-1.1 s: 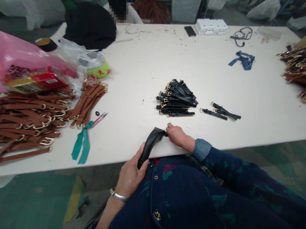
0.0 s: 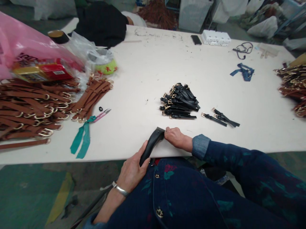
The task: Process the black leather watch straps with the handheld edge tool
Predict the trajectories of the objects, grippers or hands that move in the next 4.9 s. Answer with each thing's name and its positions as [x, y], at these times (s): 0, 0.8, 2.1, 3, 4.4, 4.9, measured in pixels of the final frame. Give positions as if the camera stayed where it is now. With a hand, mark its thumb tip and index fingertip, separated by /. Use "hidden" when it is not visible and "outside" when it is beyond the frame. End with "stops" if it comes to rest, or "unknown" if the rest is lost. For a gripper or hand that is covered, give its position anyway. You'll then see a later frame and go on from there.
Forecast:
black handheld edge trimmer: [151, 144] [151, 144] [156, 144] [157, 142] [152, 148] [151, 150]
left hand: [148, 158]/[146, 141] [148, 158]/[146, 142] [151, 159]/[150, 141] [154, 157]/[152, 139] [148, 162]/[146, 145] [147, 164]/[144, 146]
right hand: [168, 136]/[168, 136] [178, 128]/[177, 129] [174, 140]/[174, 138] [174, 140]/[174, 137] [172, 142]/[172, 142] [171, 141]/[171, 138]

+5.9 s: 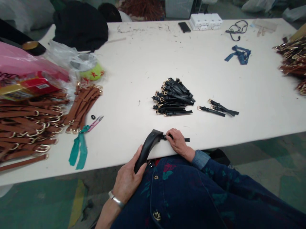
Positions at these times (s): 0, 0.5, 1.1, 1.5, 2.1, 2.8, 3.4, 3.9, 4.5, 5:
left hand: [145, 162]/[141, 145] [145, 166]/[141, 148] [143, 168]/[140, 150] [142, 168]/[140, 150] [144, 164]/[141, 145] [148, 158]/[146, 140] [145, 165]/[143, 147] [147, 162]/[144, 144] [145, 165]/[140, 147] [149, 161]/[144, 144]

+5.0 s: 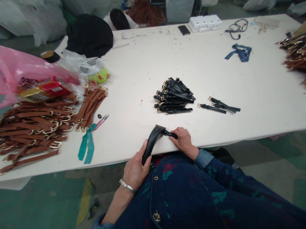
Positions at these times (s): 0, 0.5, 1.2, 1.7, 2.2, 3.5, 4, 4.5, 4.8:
black handheld edge trimmer: [152, 142] [149, 147] [146, 152] [153, 145] [150, 148] [154, 147] [154, 146] [154, 145] [147, 147]
left hand: [149, 155]/[145, 139] [148, 162]/[144, 145] [141, 167]/[142, 148] [145, 159]/[149, 142] [141, 161]/[146, 144] [143, 160]/[149, 145] [145, 159]/[149, 144] [146, 158]/[148, 142] [141, 160]/[143, 143]

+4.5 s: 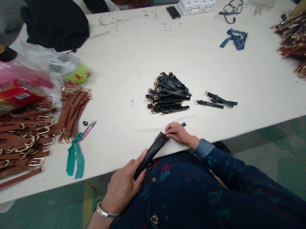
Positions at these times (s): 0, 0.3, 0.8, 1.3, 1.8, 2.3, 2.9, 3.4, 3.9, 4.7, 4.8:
black handheld edge trimmer: [151, 153] [144, 155] [142, 152] [145, 151] [144, 154] [145, 157] [150, 149] [152, 146] [143, 150] [143, 153] [141, 155]
black leather strap with buckle: [171, 132] [171, 133] [170, 134] [172, 133] [172, 135] [173, 137] [176, 136] [176, 135] [207, 103] [218, 100] [218, 100]
black leather strap with buckle: [176, 110] [176, 110] [176, 110] [176, 110] [176, 110] [176, 110] [176, 110] [176, 110] [176, 110] [167, 123] [170, 130]
left hand: [143, 170]/[145, 151] [139, 171]/[138, 152] [139, 168]/[135, 150] [143, 166]/[138, 147] [141, 170]/[135, 152] [141, 175]/[138, 155] [147, 163]/[144, 144] [151, 159]/[148, 143] [140, 168]/[133, 151] [141, 171]/[134, 154] [140, 172]/[133, 154]
right hand: [166, 136]/[165, 136] [166, 136]/[165, 136] [170, 134]/[165, 130] [172, 136]/[170, 131] [171, 137]/[171, 135] [176, 140]/[175, 142] [175, 140]/[174, 135] [174, 140]/[173, 136] [209, 107]/[210, 101] [169, 125]/[168, 122] [169, 134]/[168, 129]

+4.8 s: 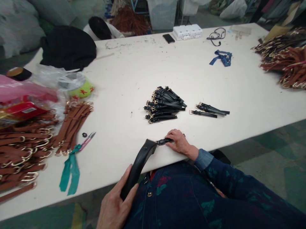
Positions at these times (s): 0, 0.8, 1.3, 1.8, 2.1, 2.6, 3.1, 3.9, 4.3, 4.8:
black handheld edge trimmer: [138, 165] [144, 160] [150, 152] [154, 149] [146, 158] [150, 157] [149, 153] [145, 160] stops
black leather strap with buckle: [167, 140] [168, 142] [171, 141] [173, 140] [171, 141] [172, 141] [172, 141] [170, 143] stops
left hand: [136, 184]/[130, 165] [140, 177]/[136, 159] [146, 168]/[143, 151] [149, 164]/[148, 147] [142, 173]/[140, 154] [146, 171]/[146, 152] [146, 167]/[144, 150] [141, 175]/[138, 155] stops
right hand: [167, 143]/[165, 139] [171, 145]/[168, 142] [171, 145]/[167, 142] [173, 145]/[169, 140] [173, 144]/[170, 142] [172, 145]/[170, 141] [173, 145]/[170, 141] [170, 145]/[167, 142] [166, 145]/[165, 144] [166, 142]/[166, 144]

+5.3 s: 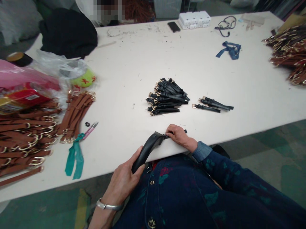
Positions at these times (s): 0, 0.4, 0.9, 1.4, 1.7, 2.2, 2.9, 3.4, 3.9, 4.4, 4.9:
black handheld edge trimmer: [146, 150] [146, 150] [146, 151] [146, 150] [146, 150] [149, 142] [151, 142] [151, 143] [151, 144] [142, 142] [140, 151]
left hand: [144, 164]/[141, 147] [144, 164]/[141, 148] [144, 164]/[142, 148] [144, 164]/[140, 147] [144, 165]/[140, 147] [144, 155]/[143, 139] [143, 156]/[146, 137] [143, 156]/[148, 137] [142, 157]/[148, 139] [137, 156]/[135, 139] [134, 167]/[133, 148]
right hand: [167, 134]/[167, 136] [169, 130]/[168, 132] [167, 133]/[167, 135] [168, 129]/[168, 132] [169, 133]/[170, 133] [171, 138]/[171, 134] [172, 138]/[171, 139] [171, 139]/[172, 139] [171, 139]/[173, 137] [172, 139]/[172, 137] [170, 141]/[169, 139]

